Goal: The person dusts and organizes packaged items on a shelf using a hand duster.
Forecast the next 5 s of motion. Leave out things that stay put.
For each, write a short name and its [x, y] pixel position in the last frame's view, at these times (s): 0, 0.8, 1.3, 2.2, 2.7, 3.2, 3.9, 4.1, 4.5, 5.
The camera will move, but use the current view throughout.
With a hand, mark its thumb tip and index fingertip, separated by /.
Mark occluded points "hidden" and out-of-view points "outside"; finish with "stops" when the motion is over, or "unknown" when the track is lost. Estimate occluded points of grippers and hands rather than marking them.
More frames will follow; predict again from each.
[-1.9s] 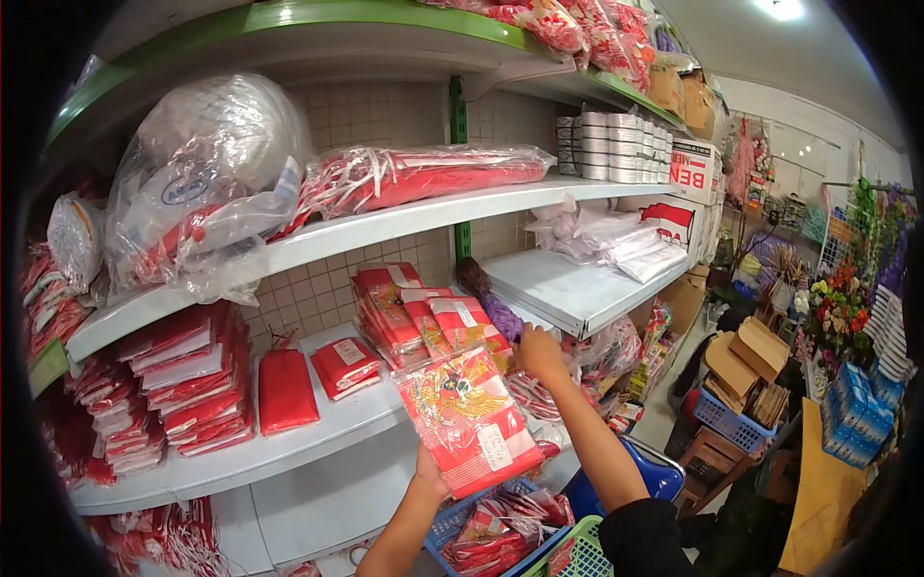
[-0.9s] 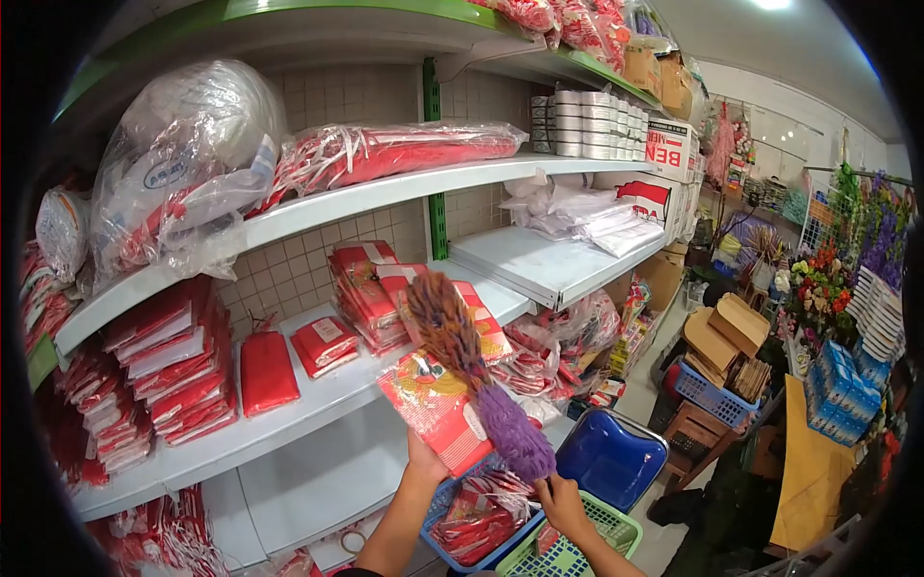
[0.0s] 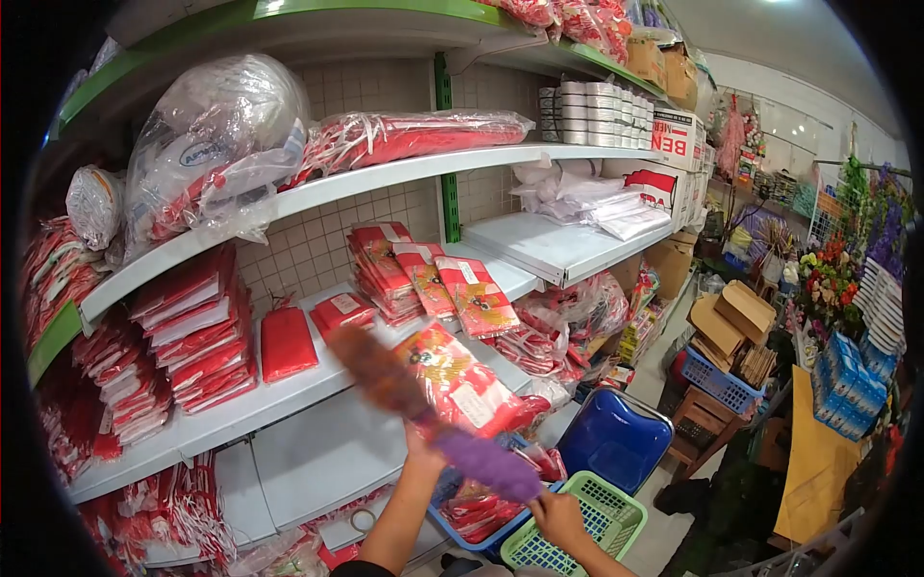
purple and brown feather duster: [445, 436] [572, 358] [595, 350] [517, 407] [444, 434] [512, 344] [499, 264] stops
red flag packet with gold emblem: [456, 384] [472, 414] [526, 430] [474, 433] [466, 398] [460, 386] [414, 349] [421, 352] [443, 411] [387, 478]
left hand: [422, 410]/[434, 390] [435, 412]/[471, 408] [460, 424]/[483, 426] [450, 428]/[485, 421] [420, 422]/[455, 404] [427, 376]/[466, 364] [383, 322]/[435, 316] [389, 327]/[440, 320] [422, 399]/[451, 394] [346, 489]/[341, 479]
right hand: [531, 496]/[540, 497] [575, 458]/[566, 471] [551, 468]/[555, 463] [535, 503]/[534, 499] [521, 498]/[528, 495] [549, 434]/[555, 429] [535, 290]/[535, 280] [522, 291]/[526, 275] [439, 435]/[442, 399] [402, 489]/[395, 462]

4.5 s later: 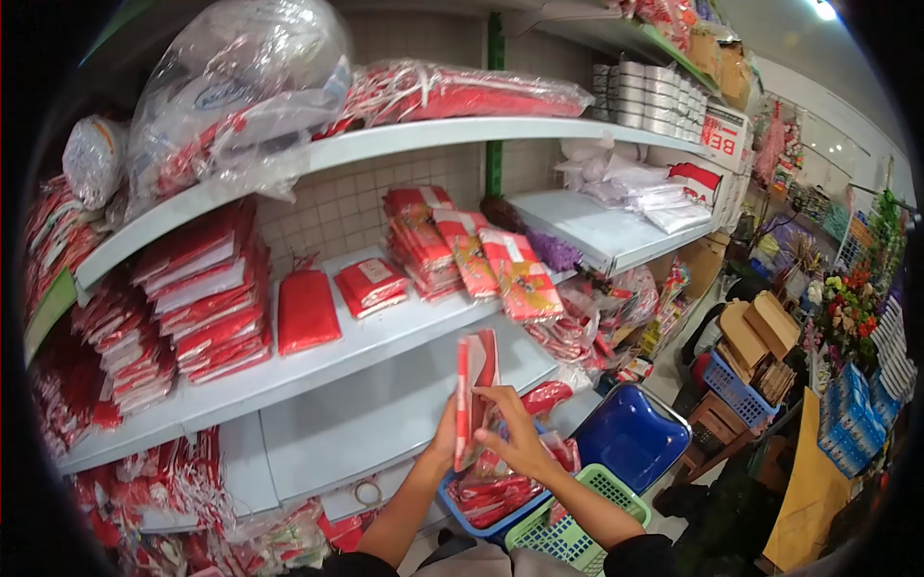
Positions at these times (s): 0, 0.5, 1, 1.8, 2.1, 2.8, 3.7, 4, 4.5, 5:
red flag packet with gold emblem: [474, 398] [402, 459] [304, 449] [295, 447] [292, 449] [287, 441] stops
red flag packet with gold emblem: hidden hidden hidden hidden hidden [481, 474] [504, 462] [501, 465] [512, 453] [550, 396]
left hand: [457, 387]/[488, 383] [360, 472]/[354, 459] [286, 475]/[275, 462] [293, 484]/[280, 462] [297, 484]/[280, 457] [455, 528]/[458, 504] [488, 480]/[485, 477] [482, 482]/[477, 471] [495, 465]/[489, 459] [517, 391]/[534, 390]
right hand: [476, 433]/[483, 393] [420, 477]/[414, 446] [321, 454]/[312, 426] [293, 482]/[290, 462] [295, 484]/[289, 460] [496, 532]/[504, 514] [510, 494]/[512, 480] [507, 494]/[511, 481] [511, 490]/[512, 481] [562, 413]/[560, 403]

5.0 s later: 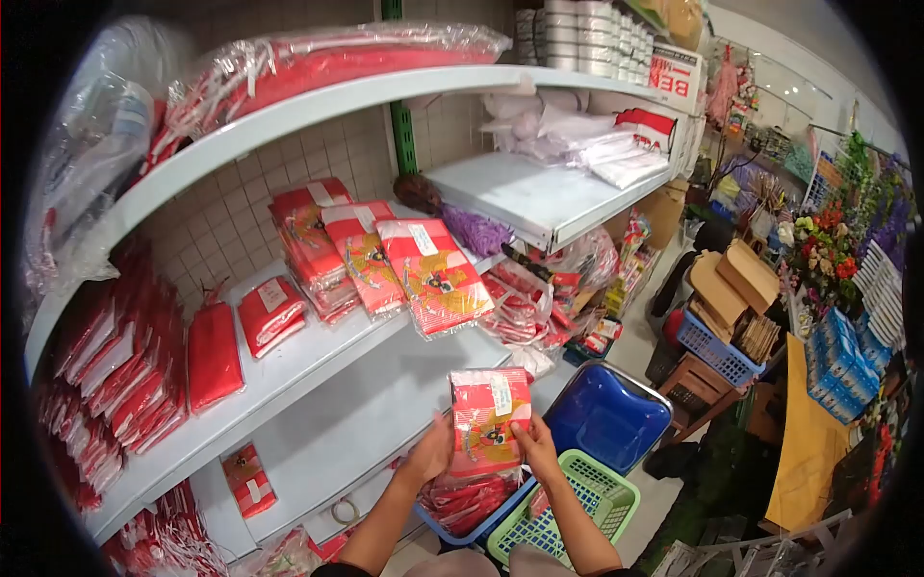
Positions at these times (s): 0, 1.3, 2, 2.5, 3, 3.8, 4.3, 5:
purple and brown feather duster: [469, 228] [515, 232] [397, 461] [343, 546] [388, 509] [294, 554] [376, 509] [396, 482]
red flag packet with gold emblem: [489, 420] [421, 411] [382, 509] [304, 552] [309, 575] [298, 551] [242, 568] outside
left hand: [450, 415]/[473, 406] [362, 379]/[406, 368] [316, 475]/[356, 463] [239, 522]/[265, 507] [254, 530]/[292, 528] [236, 525]/[260, 516] [194, 548]/[214, 534] [298, 563]/[313, 537]
right hand: [513, 426]/[511, 412] [549, 333]/[560, 323] [486, 551]/[501, 548] outside outside outside outside outside

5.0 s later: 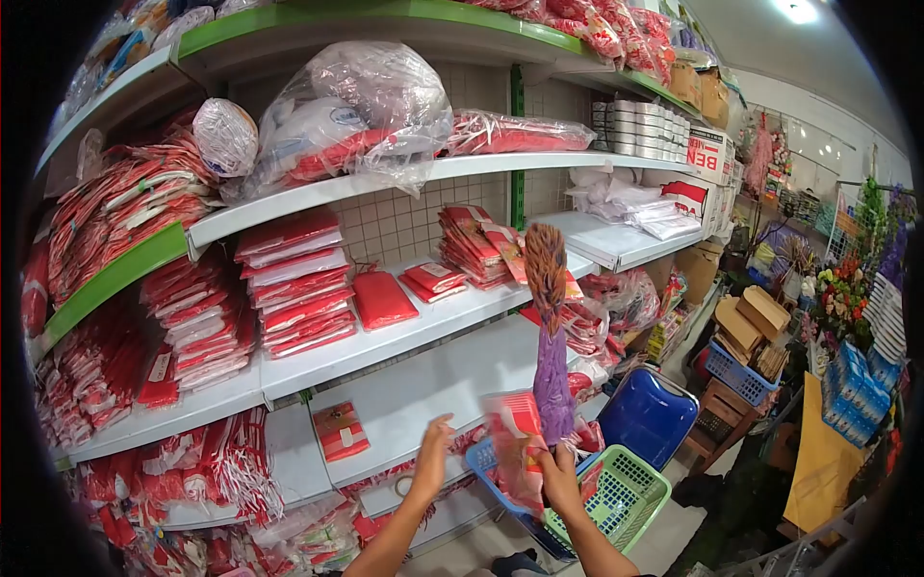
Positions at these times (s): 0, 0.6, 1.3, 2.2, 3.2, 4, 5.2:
purple and brown feather duster: [552, 343] [454, 421] [433, 449] [456, 351] [415, 293] stops
red flag packet with gold emblem: [518, 450] [437, 449] [417, 438] [421, 440] [373, 451] [344, 441] [339, 429]
left hand: [448, 430]/[457, 420] [408, 421]/[431, 414] [369, 426]/[398, 423] [379, 412]/[405, 401] [337, 426]/[375, 422] [329, 450]/[319, 438] [384, 574]/[371, 561]
right hand: [536, 452]/[535, 447] [503, 500]/[515, 502] [504, 518]/[517, 520] [498, 446]/[503, 430] [370, 450]/[363, 420] [356, 429]/[355, 418] [491, 557]/[498, 554]

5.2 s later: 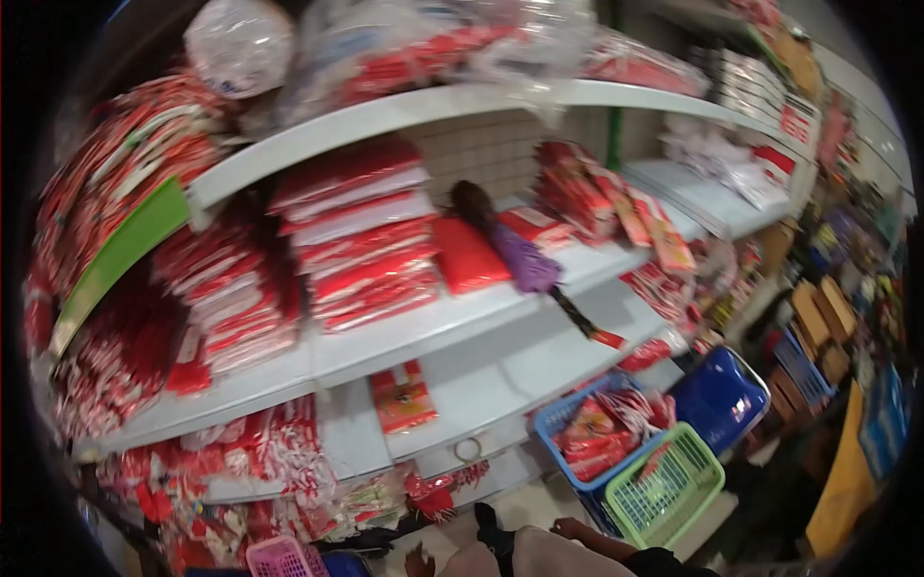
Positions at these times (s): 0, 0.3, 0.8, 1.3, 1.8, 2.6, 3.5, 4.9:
purple and brown feather duster: [513, 248] [513, 248] [513, 248] [513, 248] [513, 248] [513, 248] [513, 248] [479, 374]
red flag packet with gold emblem: [589, 428] [589, 428] [589, 428] [589, 428] [592, 433] [607, 415] [595, 407] [503, 413]
left hand: [439, 553]/[426, 538] outside [530, 521]/[516, 511] [576, 439]/[567, 432] [569, 440]/[560, 431] [611, 412]/[604, 406] [574, 408]/[611, 385] [453, 408]/[483, 393]
right hand: [547, 534]/[553, 530] outside [633, 524]/[632, 521] [625, 452]/[625, 432] [619, 461]/[618, 441] [625, 432]/[619, 430] [684, 334]/[683, 311] [572, 453]/[581, 446]

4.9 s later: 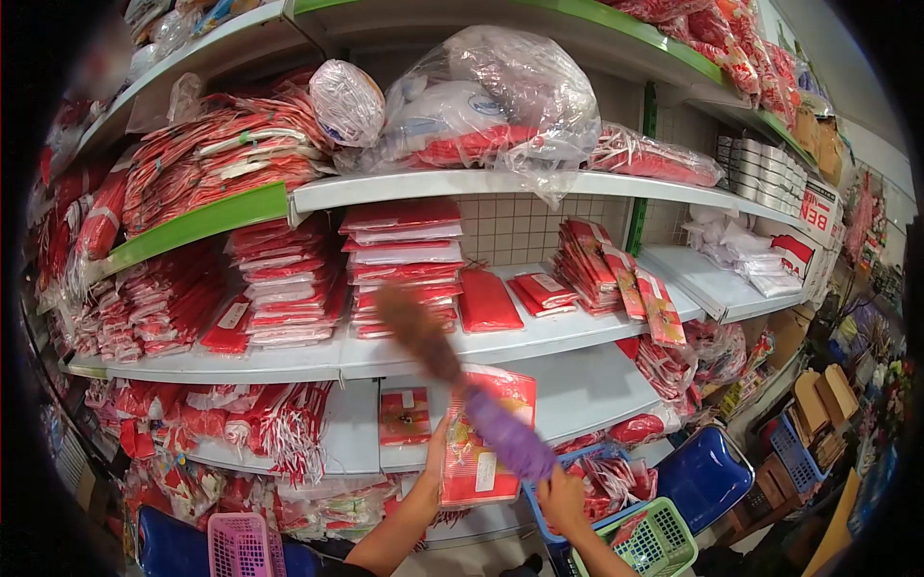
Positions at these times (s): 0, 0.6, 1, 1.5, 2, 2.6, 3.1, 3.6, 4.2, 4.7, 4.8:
purple and brown feather duster: [474, 397] [418, 472] [472, 448] [421, 451] [450, 439] [553, 357] [412, 423] [436, 421] [446, 484] [457, 415] [439, 440]
red flag packet with gold emblem: [487, 436] [418, 405] [410, 419] [423, 431] [412, 426] [494, 466] [450, 461] [453, 466] [439, 425] [430, 437] [442, 428]
left hand: [445, 415]/[473, 410] [378, 406]/[418, 397] [364, 412]/[407, 399] [361, 412]/[399, 401] [352, 413]/[393, 397] [458, 441]/[475, 439] [414, 435]/[460, 414] [434, 426]/[481, 414] [406, 402]/[441, 377] [410, 403]/[447, 382] [411, 398]/[454, 375]
right hand: [537, 479]/[547, 476] [512, 516]/[519, 506] [520, 520]/[525, 513] [515, 504]/[520, 499] [524, 505]/[532, 500] [527, 473]/[517, 462] [470, 516]/[485, 506] [510, 498]/[519, 492] [529, 528]/[537, 520] [525, 495]/[535, 486] [530, 489]/[541, 480]

